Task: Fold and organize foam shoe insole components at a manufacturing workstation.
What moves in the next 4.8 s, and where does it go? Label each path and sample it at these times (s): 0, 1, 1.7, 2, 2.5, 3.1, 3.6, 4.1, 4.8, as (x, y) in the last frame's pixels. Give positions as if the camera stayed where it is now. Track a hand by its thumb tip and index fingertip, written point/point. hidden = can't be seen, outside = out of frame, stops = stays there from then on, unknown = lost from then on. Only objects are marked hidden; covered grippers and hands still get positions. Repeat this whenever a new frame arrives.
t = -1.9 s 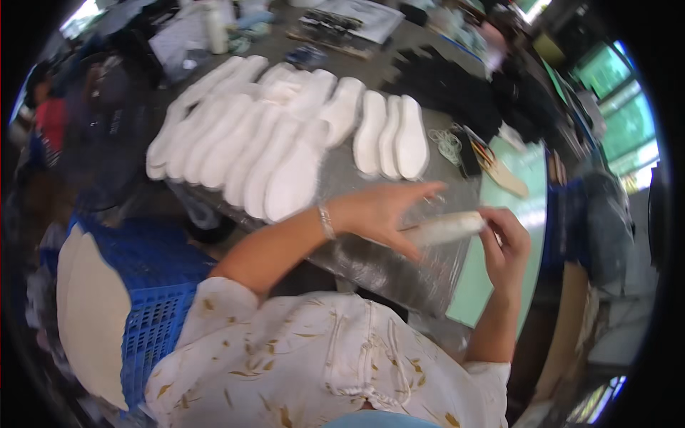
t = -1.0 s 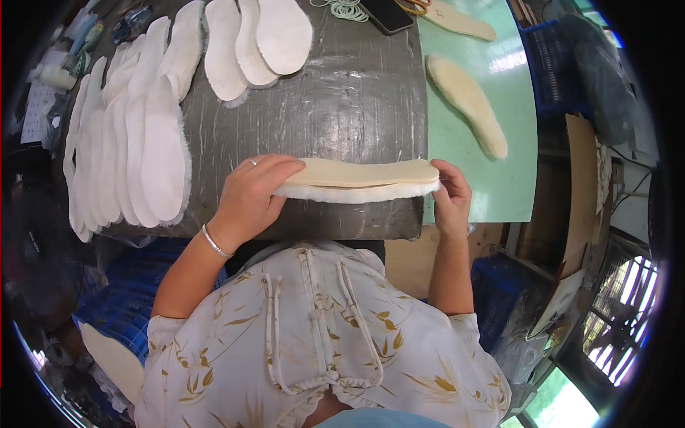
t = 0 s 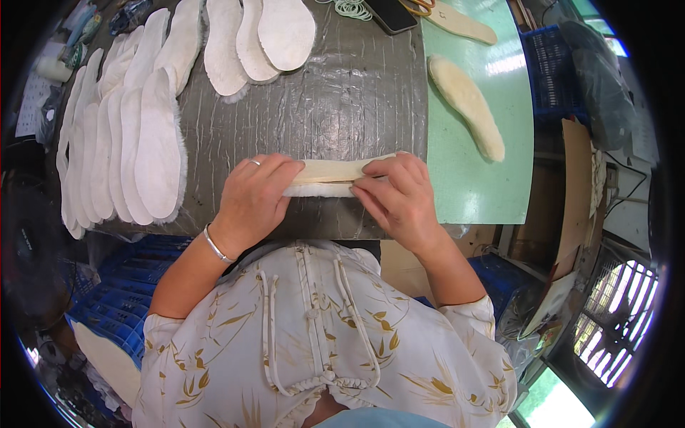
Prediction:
cream fleece insole with foam backing: (330, 178) (327, 171) (349, 174) (351, 171) (352, 169) (366, 165) (363, 164) (370, 160) (373, 167)
left hand: (280, 188)/(300, 165) (296, 191)/(306, 159) (336, 182)/(344, 169) (334, 178)/(342, 167) (348, 185)/(349, 165) (349, 174)/(363, 160) (341, 170)/(359, 158) (351, 167)/(371, 152) (341, 174)/(366, 157)
right hand: (361, 193)/(365, 184) (358, 181)/(361, 173) (384, 187)/(387, 177) (381, 185)/(385, 176) (378, 175)/(385, 164) (393, 177)/(397, 162) (388, 175)/(394, 160) (402, 179)/(424, 144) (420, 179)/(436, 159)

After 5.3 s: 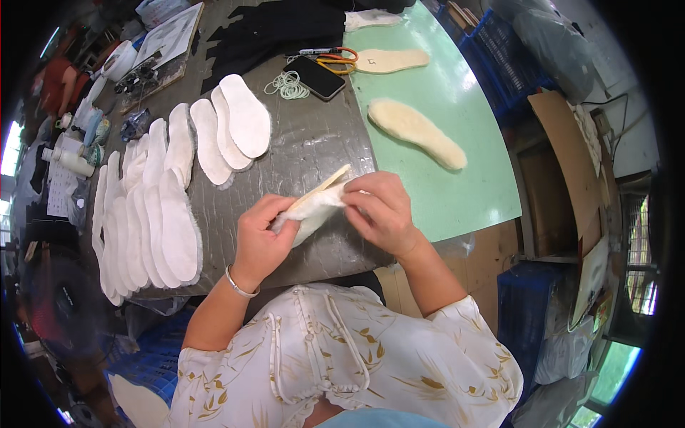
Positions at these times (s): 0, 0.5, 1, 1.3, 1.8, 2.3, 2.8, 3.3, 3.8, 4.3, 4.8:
cream fleece insole with foam backing: (311, 209) (303, 208) (299, 210) (306, 213) (306, 209) (305, 211) (294, 206) (275, 199) (252, 194) (255, 199) (265, 200)
left hand: (293, 217)/(297, 203) (292, 212)/(294, 189) (287, 212)/(290, 193) (285, 225)/(293, 203) (309, 232)/(297, 188) (292, 208)/(293, 188) (267, 203)/(267, 183) (240, 186)/(250, 167) (203, 180)/(224, 161) (216, 191)/(242, 180) (255, 207)/(264, 190)
right hand: (348, 207)/(349, 198) (330, 217)/(319, 204) (336, 202)/(328, 178) (348, 191)/(344, 182) (343, 196)/(339, 184) (330, 197)/(331, 184) (318, 195)/(320, 183) (303, 186)/(298, 160) (283, 212)/(284, 193) (273, 206)/(273, 189) (283, 208)/(280, 193)

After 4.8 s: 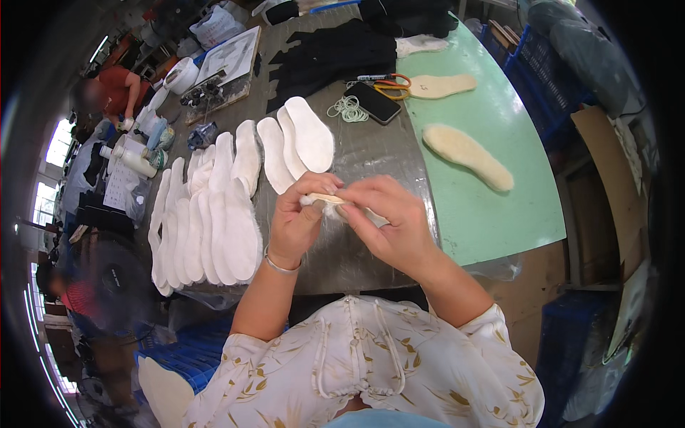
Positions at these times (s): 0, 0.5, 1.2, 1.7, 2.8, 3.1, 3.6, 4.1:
cream fleece insole with foam backing: (330, 204) (326, 204) (355, 205) (369, 214) (378, 209) (424, 175) (461, 158) (448, 178)
left hand: (321, 210)/(329, 197) (253, 186)/(259, 171) (310, 206)/(295, 172) (329, 218)/(337, 211) (318, 215)/(324, 205) (383, 214)/(387, 202) (384, 240)/(388, 226) (376, 246)/(380, 237)
right hand: (345, 212)/(343, 198) (377, 207)/(374, 189) (366, 211)/(365, 203) (401, 212)/(399, 202) (426, 210)/(422, 196) (420, 212)/(432, 174) (475, 161)/(482, 141) (458, 187)/(474, 163)

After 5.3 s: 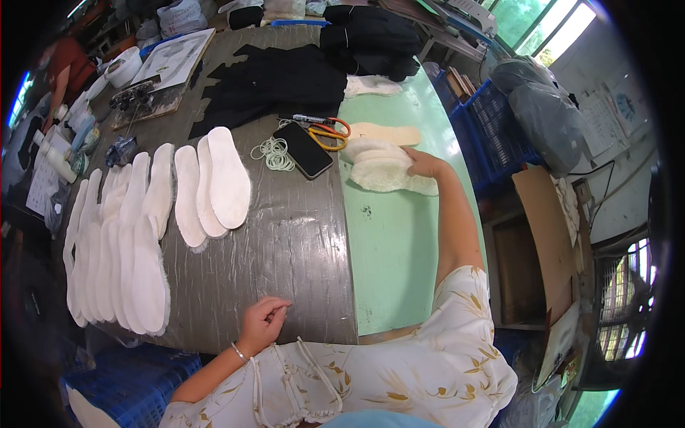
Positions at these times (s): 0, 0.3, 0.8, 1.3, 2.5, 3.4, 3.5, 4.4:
cream fleece insole with foam backing: (390, 178) (386, 172) (386, 172) (396, 190) (383, 196) stops
fleece insole with marked foam backing: (383, 134) (374, 130) (391, 100) (382, 145) stops
white fleece insole layer: (150, 275) (150, 275) (150, 275) (150, 275) (150, 275) (147, 259) (149, 261) (190, 272)
left hand: (283, 310)/(289, 304) (284, 315)/(289, 309) (286, 318)/(291, 312) (287, 312)/(292, 307) (202, 330)/(198, 322) (150, 325)/(142, 318) (152, 319)/(142, 310) (141, 311)/(137, 305)
right hand: (409, 172)/(399, 150) (398, 143)/(397, 124) (414, 125)/(416, 119) (403, 209)/(411, 176) (205, 291)/(202, 276) (150, 267)/(156, 262) (150, 274)/(156, 268) (223, 304)/(215, 299)

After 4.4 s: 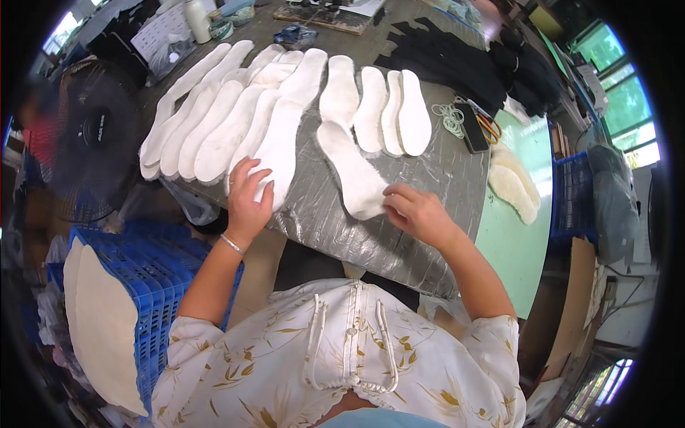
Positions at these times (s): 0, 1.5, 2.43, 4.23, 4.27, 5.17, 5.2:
white fleece insole layer: (352, 171) (400, 226) stops
beige foam insole with black marking: (109, 326) (109, 326) (105, 341) (451, 210) (446, 213) (427, 234) (428, 233)
left hand: (270, 184)/(271, 175) (283, 217)/(282, 205) (129, 313)/(127, 313) (343, 201)/(346, 195) (342, 202)/(345, 196) (308, 221)/(310, 213) (310, 219)/(311, 211)
right hand: (391, 210)/(390, 202) (456, 232)/(455, 241) (494, 214)/(491, 221) (507, 237)/(509, 223) (502, 243)/(503, 232) (447, 268)/(444, 271) (446, 266)/(444, 270)

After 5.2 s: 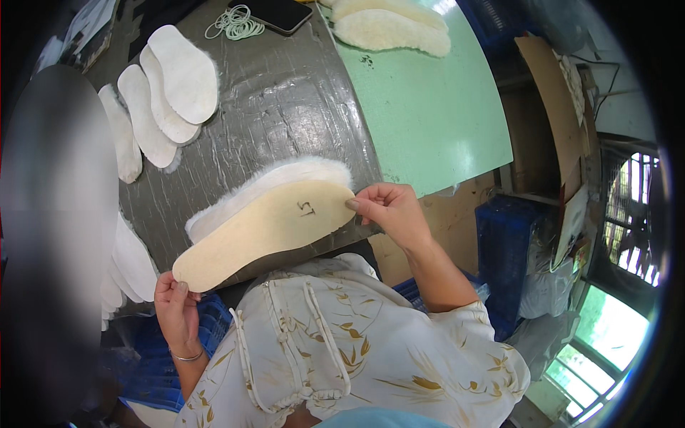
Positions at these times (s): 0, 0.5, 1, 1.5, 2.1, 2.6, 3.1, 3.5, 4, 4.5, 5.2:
beige foam insole with black marking: (265, 227) (279, 202) (280, 200) (280, 198) (276, 197) (280, 204) (280, 208) (280, 212) (290, 209) (335, 221) hidden
left hand: (181, 282)/(178, 270) (169, 272)/(167, 264) (170, 273)/(168, 266) (173, 272)/(169, 264) (176, 270)/(173, 260) (176, 259)/(175, 251) (177, 257)/(178, 247) (162, 256)/(163, 239) (156, 230)/(158, 206) (177, 205)/(179, 176) unknown
right hand: (351, 202)/(354, 204) (341, 187)/(342, 191) (340, 189)/(340, 195) (339, 189)/(339, 193) (341, 183)/(342, 187) (344, 181)/(344, 188) (342, 178)/(344, 184) (348, 171)/(352, 167) (320, 239)/(317, 225) (323, 229)/(318, 208) (315, 218)/(317, 213)

